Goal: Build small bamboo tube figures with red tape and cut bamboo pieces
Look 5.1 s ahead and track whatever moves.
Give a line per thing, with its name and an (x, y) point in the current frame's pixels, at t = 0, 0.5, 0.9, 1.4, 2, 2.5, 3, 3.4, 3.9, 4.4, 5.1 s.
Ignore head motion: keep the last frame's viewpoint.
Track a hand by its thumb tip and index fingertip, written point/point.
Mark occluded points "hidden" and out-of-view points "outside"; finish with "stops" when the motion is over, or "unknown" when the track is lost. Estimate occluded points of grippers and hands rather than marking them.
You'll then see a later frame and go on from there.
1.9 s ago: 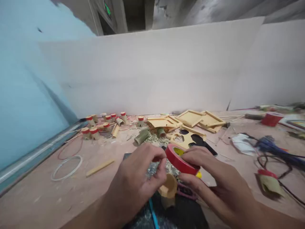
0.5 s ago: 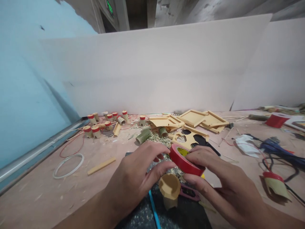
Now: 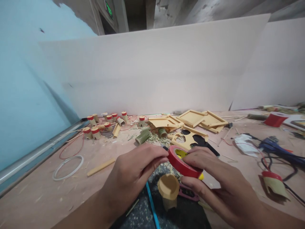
red tape roll: (185, 162) (184, 159) (183, 160) (183, 163) (184, 162) (184, 162) (183, 159) (181, 176) (188, 152) (241, 198) (223, 182)
left hand: (164, 159)/(173, 159) (162, 160)/(167, 167) (159, 153)/(164, 156) (165, 156)/(168, 162) (165, 159)/(170, 159) (166, 159)/(170, 159) (159, 150)/(164, 156) (143, 133)/(143, 136) (187, 90)/(176, 96) (223, 103)/(209, 119) (163, 136)/(177, 140)
right hand: (183, 173)/(181, 171) (181, 168)/(181, 170) (182, 171)/(181, 171) (181, 176)/(178, 174) (182, 173)/(182, 172) (181, 171)/(181, 172) (184, 172)/(186, 176) (185, 198)/(184, 198) (189, 179)/(197, 165) (246, 142)/(208, 153) (191, 169)/(185, 172)

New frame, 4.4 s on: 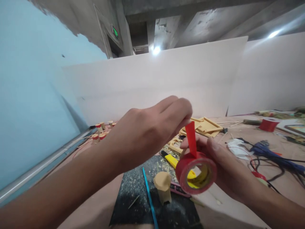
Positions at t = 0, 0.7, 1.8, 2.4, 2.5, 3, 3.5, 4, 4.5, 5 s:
red tape roll: (196, 173) (196, 170) hidden (201, 211) (204, 212) (209, 204) (195, 183) (193, 182) (205, 196) (233, 203)
left hand: (183, 117)/(181, 126) (155, 138)/(164, 141) (163, 198)/(168, 185) (162, 199)/(166, 196) (161, 199)/(167, 194) (160, 203)/(162, 208) (157, 197)/(158, 205) (157, 195)/(159, 203) (161, 179)/(170, 181) (162, 179)/(170, 182)
right hand: (204, 141)/(185, 150) (175, 162)/(174, 167) unknown

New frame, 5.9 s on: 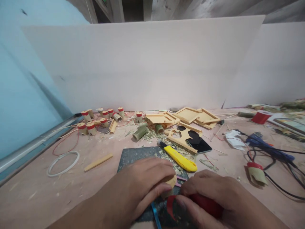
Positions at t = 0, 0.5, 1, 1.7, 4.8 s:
red tape roll: (206, 204) (207, 204) (208, 204) (205, 197) hidden

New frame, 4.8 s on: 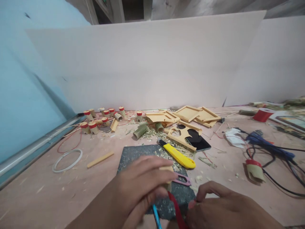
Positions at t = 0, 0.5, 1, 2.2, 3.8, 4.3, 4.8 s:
left hand: (166, 193)/(181, 182) (168, 212)/(167, 217) (160, 185)/(168, 177) (158, 183)/(171, 177) (157, 182)/(171, 177) (153, 182)/(170, 177) (153, 183)/(169, 180)

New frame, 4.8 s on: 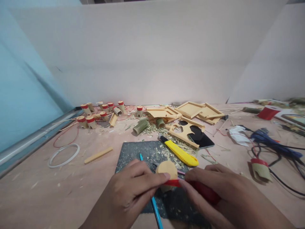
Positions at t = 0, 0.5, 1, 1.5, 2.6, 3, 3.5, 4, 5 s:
red tape roll: (205, 191) (196, 182) (200, 184) (206, 190) (196, 182) (194, 180) stops
left hand: (154, 182)/(171, 179) (155, 182)/(173, 178) (154, 182)/(173, 180) (155, 183)/(172, 180) (158, 181)/(174, 178) (157, 180)/(172, 183) (159, 178)/(164, 183) (157, 178)/(166, 184) (154, 180)/(168, 185)
right hand: (183, 180)/(189, 197) (173, 174)/(189, 192) (177, 174)/(188, 191) (186, 180)/(188, 195) (174, 176)/(188, 191) (170, 170)/(188, 190) (171, 169)/(190, 189) (171, 168)/(189, 190) (169, 167)/(186, 185)

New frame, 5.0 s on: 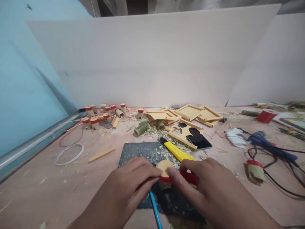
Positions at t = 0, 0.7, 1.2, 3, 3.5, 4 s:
red tape roll: (191, 177) (192, 177) (192, 178) (198, 183) (200, 187) (203, 192)
left hand: (153, 177)/(166, 181) (152, 175)/(163, 181) (157, 177)/(163, 181) (168, 180)/(175, 183) (167, 177)/(173, 181) (170, 177)/(174, 183)
right hand: (167, 166)/(184, 183) (171, 171)/(186, 186) (170, 172)/(185, 187) (181, 178)/(184, 188) unknown

